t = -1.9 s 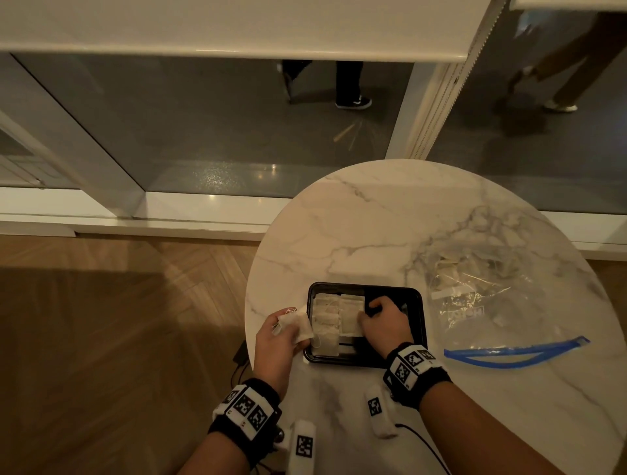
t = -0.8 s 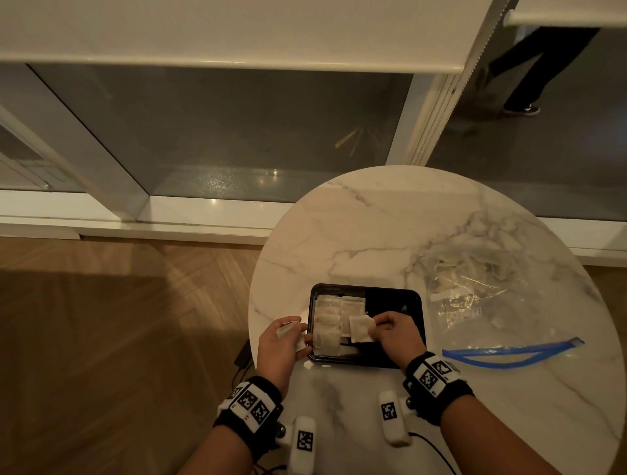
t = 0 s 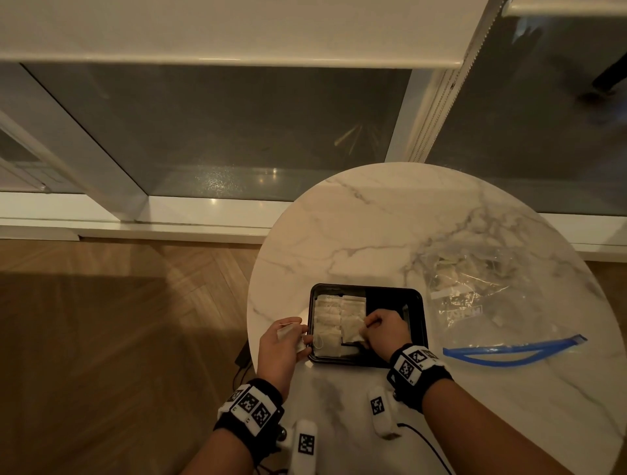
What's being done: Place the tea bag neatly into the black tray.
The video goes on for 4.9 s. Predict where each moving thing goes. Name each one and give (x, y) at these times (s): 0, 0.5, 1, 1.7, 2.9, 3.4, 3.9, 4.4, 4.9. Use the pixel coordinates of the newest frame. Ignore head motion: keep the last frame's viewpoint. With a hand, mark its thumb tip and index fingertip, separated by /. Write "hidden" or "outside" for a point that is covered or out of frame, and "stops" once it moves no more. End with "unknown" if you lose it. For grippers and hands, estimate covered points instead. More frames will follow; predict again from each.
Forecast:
clear zip bag with blue seal: (486, 302) (486, 302) (486, 302) (486, 302) (486, 302) (486, 302) (486, 302) (494, 300) (525, 316)
white tea bag: (291, 334) (290, 333) (332, 327) (373, 326) (351, 333) (366, 342) (353, 337) stops
left hand: (299, 328)/(301, 321) (297, 324)/(300, 319) (326, 326)/(326, 318) (329, 343)/(332, 340) (361, 363)/(353, 364) (376, 375)/(365, 370) (404, 367)/(409, 355) (477, 366)/(472, 336) (491, 363)/(517, 328)
right hand: (365, 332)/(364, 330) (362, 333)/(365, 330) (349, 316)/(345, 321) (376, 320)/(378, 321) (360, 338)/(359, 329) (380, 333)/(382, 327) (444, 343)/(443, 337) (505, 395)/(493, 373) (525, 326)/(507, 328)

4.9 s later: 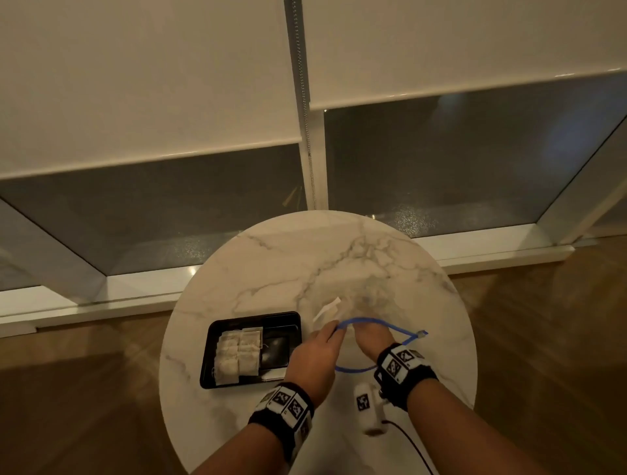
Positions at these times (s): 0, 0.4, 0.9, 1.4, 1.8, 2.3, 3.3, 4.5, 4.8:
clear zip bag with blue seal: (364, 315) (356, 307) (353, 312) (355, 310) (355, 308) (350, 325) stops
small bunch of white tea bags: hidden hidden hidden (343, 327) (353, 342) (299, 363) (191, 391) (204, 380) (213, 367)
white tea bag: hidden hidden hidden hidden hidden hidden (245, 357) (240, 369) (240, 369)
left hand: (329, 356)/(346, 324) (337, 379)/(352, 330) (336, 381)/(350, 333) (322, 359)/(334, 313) (323, 355)/(334, 332) (290, 356)/(297, 350) (189, 394)/(192, 384) (201, 380)/(202, 373) (209, 366)/(215, 359)
right hand: (362, 323)/(359, 328) (354, 332)/(360, 323) (349, 327)/(355, 316) (353, 319)/(349, 327) (350, 334)/(349, 339) (294, 361)/(303, 360) (255, 353)/(251, 354) (252, 352)/(254, 351) (224, 361)/(224, 361)

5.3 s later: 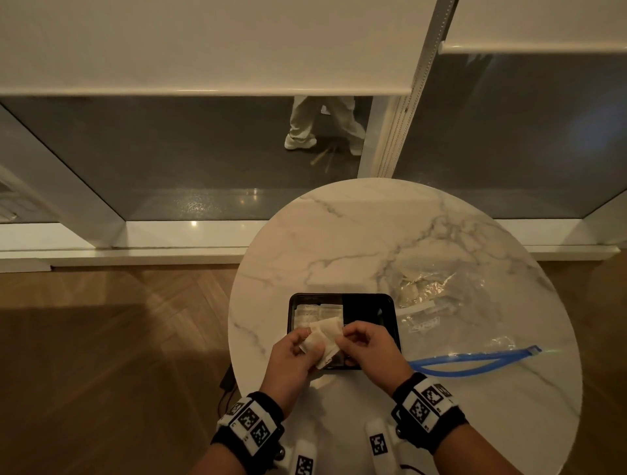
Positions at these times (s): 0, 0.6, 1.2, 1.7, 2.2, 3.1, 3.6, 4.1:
white tea bag: hidden (334, 328) (339, 315) (357, 317) (354, 314) (352, 306) (352, 306) hidden
white tea bag: hidden hidden hidden (284, 338) (293, 346) (314, 337) (359, 316) (354, 315)
left hand: (321, 347)/(319, 333) (325, 339)/(325, 338) (319, 340)/(321, 334) (281, 331)/(281, 324) (289, 336)/(293, 337) (306, 331)/(304, 327) (339, 348)/(337, 343) (345, 359)/(338, 370)
right hand: (337, 339)/(336, 338) (339, 337)/(334, 332) (349, 321)/(344, 321) (373, 319)/(365, 316) (372, 314)/(371, 310) (334, 317)/(334, 319) (367, 316)/(366, 316) (364, 317)/(365, 318)

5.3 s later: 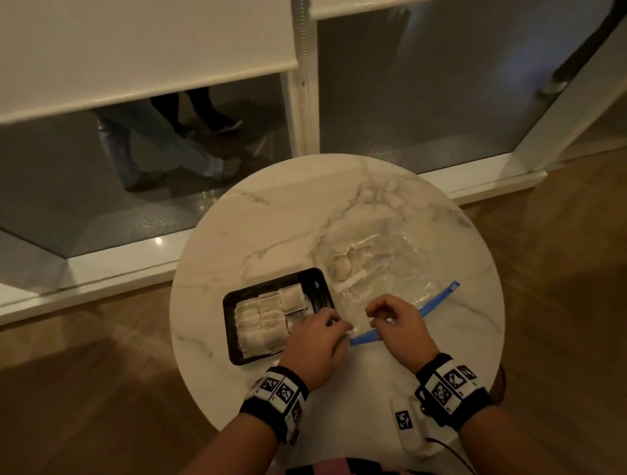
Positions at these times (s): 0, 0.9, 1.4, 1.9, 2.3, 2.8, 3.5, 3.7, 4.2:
clear zip bag with blue seal: (382, 279) (381, 265) (381, 271) (381, 276) (378, 267) (378, 263) (380, 269) stops
large bunch of white tea bags: hidden hidden hidden (370, 284) (383, 291) (420, 293) (365, 344) (334, 346) (271, 338)
left hand: (348, 336)/(350, 328) (369, 341)/(385, 302) unknown
right hand: (377, 323)/(369, 315) (384, 291)/(382, 275) unknown

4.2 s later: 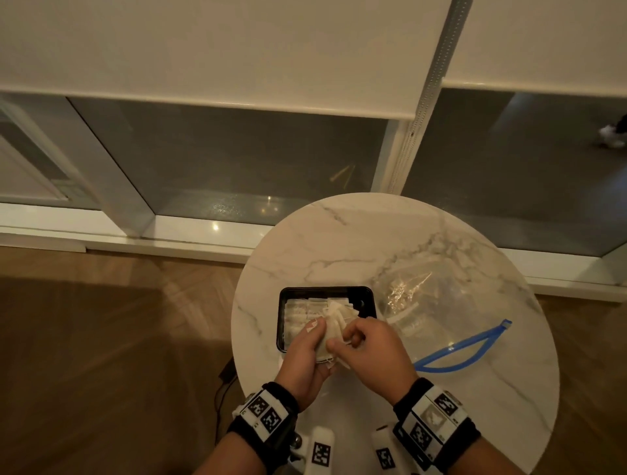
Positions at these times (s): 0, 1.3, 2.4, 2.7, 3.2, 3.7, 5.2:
large bunch of white tea bags: (331, 331) (264, 325) (270, 328) (270, 327) (270, 327) (267, 327) (292, 305)
left hand: (323, 322)/(340, 318) (267, 316)/(268, 311) (273, 319)/(273, 314) (273, 319)/(273, 315) (272, 319)/(272, 314) (270, 320)/(271, 314) (291, 299)/(296, 294)
right hand: (329, 343)/(343, 343) (347, 316)/(345, 309) (346, 313)/(347, 317) (345, 311)/(350, 313) (335, 311)/(337, 297) (343, 322)/(343, 302) (305, 314)/(311, 314)

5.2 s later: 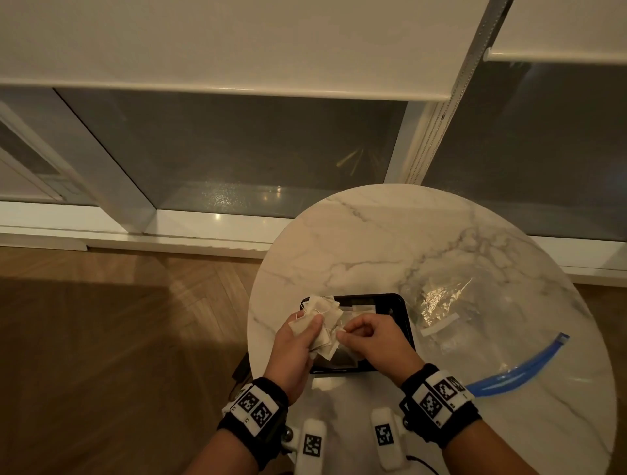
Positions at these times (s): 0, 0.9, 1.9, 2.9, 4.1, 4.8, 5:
large bunch of white tea bags: (319, 324) (296, 340) (307, 337) (333, 346) (331, 348) (316, 346) (318, 347)
white tea bag: (336, 334) (374, 344) (367, 337) hidden hidden hidden hidden
left hand: (318, 318)/(323, 309) (297, 334)/(299, 326) (310, 334)/(308, 327) (342, 344)/(341, 332) (339, 348)/(337, 334) (326, 346)/(324, 328) (326, 338)/(331, 329)
right hand: (335, 335)/(341, 334) (381, 336)/(380, 332) (367, 325)/(369, 318) (351, 332)/(352, 332) (352, 339)/(353, 327) (360, 331)/(357, 318) (357, 331)/(353, 317)

